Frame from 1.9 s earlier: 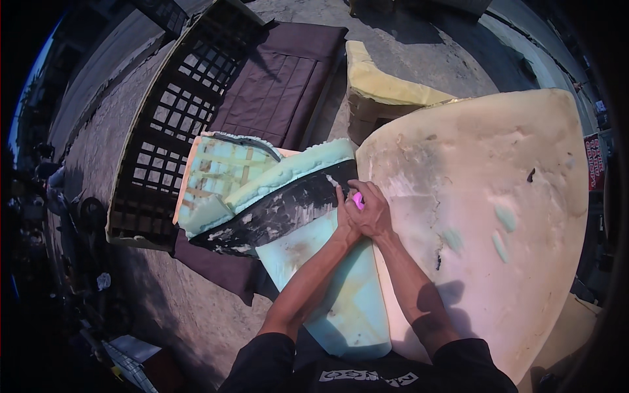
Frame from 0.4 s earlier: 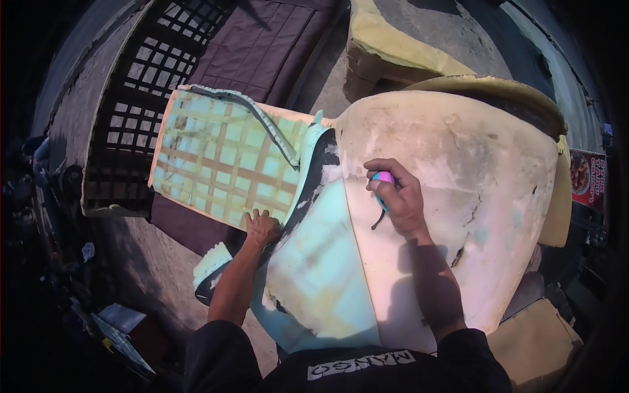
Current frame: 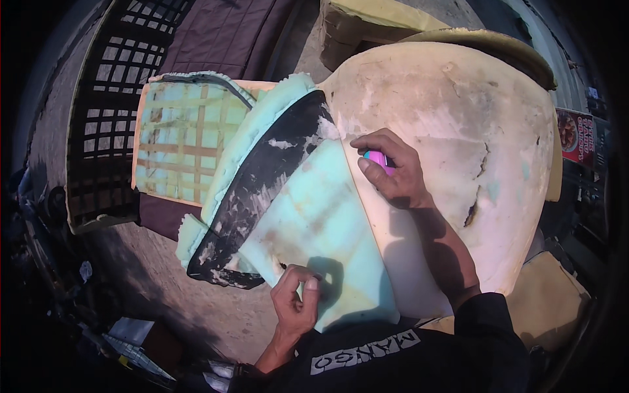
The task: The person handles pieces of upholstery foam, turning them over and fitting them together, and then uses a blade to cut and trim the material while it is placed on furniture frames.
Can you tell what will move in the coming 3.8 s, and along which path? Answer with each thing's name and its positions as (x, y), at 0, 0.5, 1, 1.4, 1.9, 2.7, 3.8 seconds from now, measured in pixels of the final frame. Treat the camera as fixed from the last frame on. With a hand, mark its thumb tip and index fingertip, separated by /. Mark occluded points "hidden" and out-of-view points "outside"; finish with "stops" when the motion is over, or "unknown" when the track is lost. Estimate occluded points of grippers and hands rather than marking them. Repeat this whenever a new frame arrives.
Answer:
pink and teal utility knife: (377, 161) (408, 268) (412, 257) (420, 252) (440, 252) (435, 261) (521, 331)
large pale pink foam sheet: (447, 162) (450, 195) (428, 210) (398, 206) (350, 180) (435, 184) (561, 243)
turquoise foam sheet with black strip: (300, 216) (297, 212) (278, 208) (217, 131) (146, 115) (266, 183) (537, 274)
left hand: (311, 283)/(311, 285) (376, 321)/(356, 296) (279, 276)/(277, 270) (148, 207)/(144, 207) (78, 195)/(73, 193) (342, 92)/(329, 58) unknown
right hand: (363, 164)/(359, 146) (406, 258)/(411, 252) (408, 248)/(415, 244) (417, 247)/(423, 240) (435, 250)/(440, 241) (429, 253)/(437, 248) (536, 326)/(536, 325)

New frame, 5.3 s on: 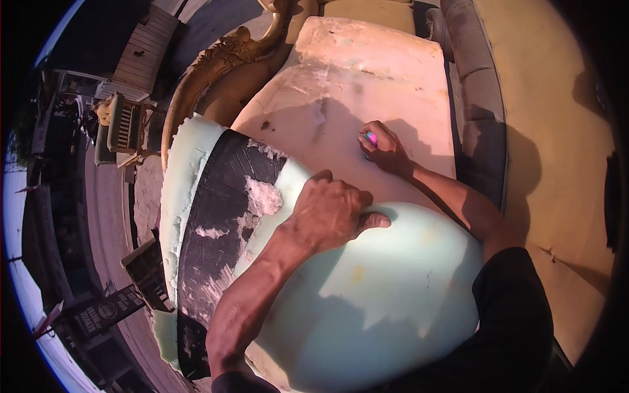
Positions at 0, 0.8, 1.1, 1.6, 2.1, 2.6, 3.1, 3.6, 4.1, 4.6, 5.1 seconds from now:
pink and teal utility knife: (371, 139) (420, 195) (412, 190) (415, 201) (406, 193) (335, 167) (331, 161) (329, 158) (323, 159) (326, 168) (311, 174)
large pale pink foam sheet: (354, 113) (371, 126) (353, 129) (377, 131) (370, 135) (367, 120) (358, 119) (357, 110) (348, 102) (356, 116) (345, 123)
turquoise foam sheet with black strip: (314, 265) (280, 263) (259, 250) (280, 249) (269, 256) (278, 248) (286, 269) (261, 247) (259, 246) (266, 249) (270, 264)
left hand: (385, 231)/(357, 216) (397, 321)/(404, 302) (326, 381)/(340, 344) (424, 283)/(419, 270) (400, 292)/(392, 289) (268, 165)/(257, 160) (256, 302)/(239, 311) (313, 176)/(297, 171) (309, 174)/(303, 172) (302, 207)/(296, 205) (297, 217)/(301, 212)
right hand: (364, 139)/(366, 131) (421, 180)/(418, 174) (410, 172)/(409, 170) (408, 196)/(408, 192) (395, 192)/(400, 187) (324, 169)/(322, 157) (289, 171)/(289, 158) (316, 144)/(313, 142) (318, 145)/(316, 145) (316, 150)/(318, 151) (305, 163)/(309, 161)

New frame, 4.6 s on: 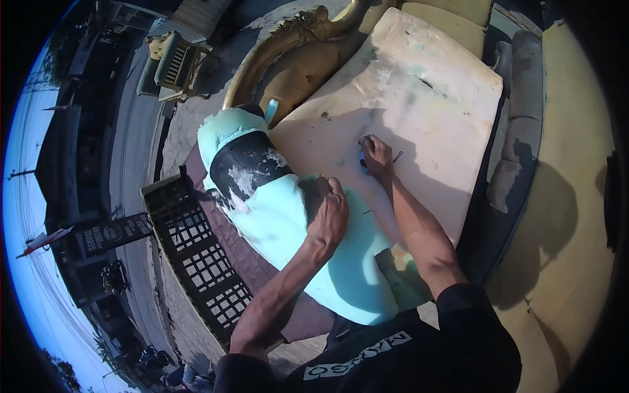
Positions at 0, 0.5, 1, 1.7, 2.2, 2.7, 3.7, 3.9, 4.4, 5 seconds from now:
pink and teal utility knife: (364, 160) (350, 163) hidden hidden hidden hidden hidden hidden hidden hidden
large pale pink foam sheet: (403, 123) (393, 129) (400, 131) (393, 130) (394, 133) (389, 149) (393, 155) (391, 156) (384, 155) (378, 159)
turquoise foam sheet with black strip: (290, 216) (292, 229) (296, 225) (292, 228) (288, 226) (279, 237) (280, 244) (282, 248) (279, 251) (272, 255)
left hand: (336, 190)/(330, 187) (329, 197)/(333, 193) (327, 185)/(321, 188) (299, 206)/(295, 200) (365, 230)/(365, 217) (345, 267)/(340, 255) (293, 209)/(284, 191) (271, 209)/(268, 202) (267, 223)/(264, 218) (265, 236)/(262, 201)
right hand: (360, 142)/(360, 143) (348, 152)/(351, 152) (356, 148)/(360, 151) (359, 144)/(363, 150) (356, 148)/(359, 150) (357, 143)/(361, 146) (316, 194)/(310, 184) (311, 205)/(301, 197) (304, 206)/(288, 198) (296, 219)/(285, 201)

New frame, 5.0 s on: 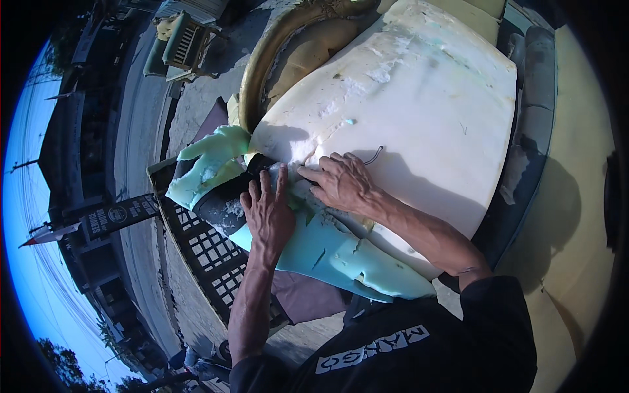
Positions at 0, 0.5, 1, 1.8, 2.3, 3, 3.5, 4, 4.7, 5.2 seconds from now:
pink and teal utility knife: hidden hidden hidden (327, 176) (349, 198) hidden hidden hidden hidden hidden
large pale pink foam sheet: (403, 128) (394, 133) (387, 134) (380, 132) (384, 128) (393, 137) (394, 133) (390, 143) (390, 136) (395, 141)
turquoise foam sheet with black strip: (290, 226) (286, 227) (285, 235) (283, 239) (287, 232) (292, 230) (294, 231) (287, 235) (286, 238) (294, 238)
left hand: (282, 205)/(281, 167) (282, 180)/(283, 169) (277, 212)/(274, 195) (295, 212)/(291, 190) (306, 210)/(312, 198) (322, 221)/(332, 206) (320, 226)/(322, 222) (319, 222)/(325, 208) (297, 242)/(299, 232) (405, 291)/(421, 271)
right hand: (318, 187)/(306, 168) (316, 177)/(306, 170) (299, 181)/(293, 167) (301, 176)/(302, 177) (325, 193)/(313, 177) (349, 204)/(350, 192) (342, 204)/(339, 194) (334, 206)/(323, 189) (322, 187)/(332, 177) (399, 243)/(403, 209)

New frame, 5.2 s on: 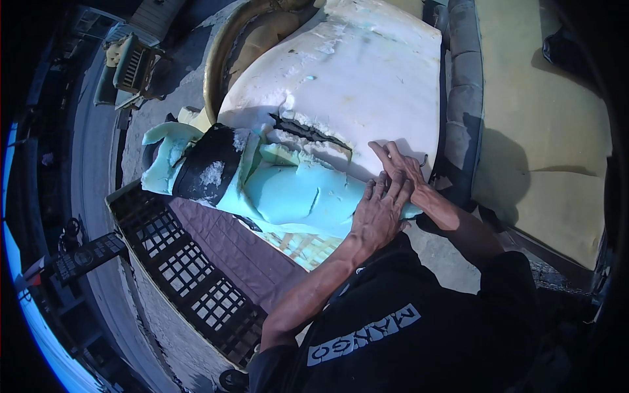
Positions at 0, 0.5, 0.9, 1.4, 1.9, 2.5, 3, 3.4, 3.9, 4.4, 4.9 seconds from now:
large pale pink foam sheet: (349, 88) (354, 89) (355, 86) (367, 94) (371, 89) (376, 88) (366, 91) (365, 91) (369, 94) (370, 90) (360, 94)
turquoise foam sheet with black strip: (275, 187) (279, 191) (283, 192) (277, 191) (278, 187) (273, 186) (263, 194) (264, 191) (267, 188) (267, 193) (273, 188)
left hand: (399, 212)/(407, 183) (357, 239)/(364, 223) (416, 186)/(398, 177) (383, 196)/(368, 194) (378, 202)/(368, 202) (380, 211)/(377, 205) (384, 199)/(367, 194) (373, 210)/(369, 210) (380, 208)/(376, 203) (385, 215)/(383, 207) (379, 221)/(380, 215)
right hand: (376, 179)/(370, 146) (367, 176)/(373, 137) (388, 166)/(392, 136) (375, 172)/(383, 142) (371, 175)/(380, 145) (372, 170)/(381, 140) (372, 172)/(381, 141) (370, 172)/(381, 143) (383, 189)/(391, 162) (389, 198)/(399, 165) (375, 199)/(382, 202)

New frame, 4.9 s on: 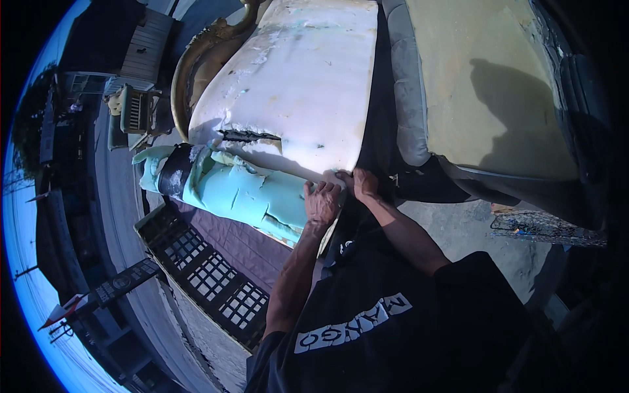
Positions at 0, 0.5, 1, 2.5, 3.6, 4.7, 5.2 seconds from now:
large pale pink foam sheet: (295, 88) (297, 84) (296, 89) (285, 96) (297, 96) (290, 94) (288, 99)
left hand: (336, 197)/(336, 191) (328, 200)/(334, 192) (324, 205)/(329, 200) (314, 208)/(312, 208) (332, 201)/(332, 192) (310, 214)/(313, 210) (332, 234)/(325, 225)
right hand: (334, 178)/(349, 179) (328, 182)/(341, 175) (325, 189)/(343, 189) (328, 188)/(344, 183) (330, 190)/(345, 195) (331, 200)/(341, 199) (321, 206)/(332, 193)

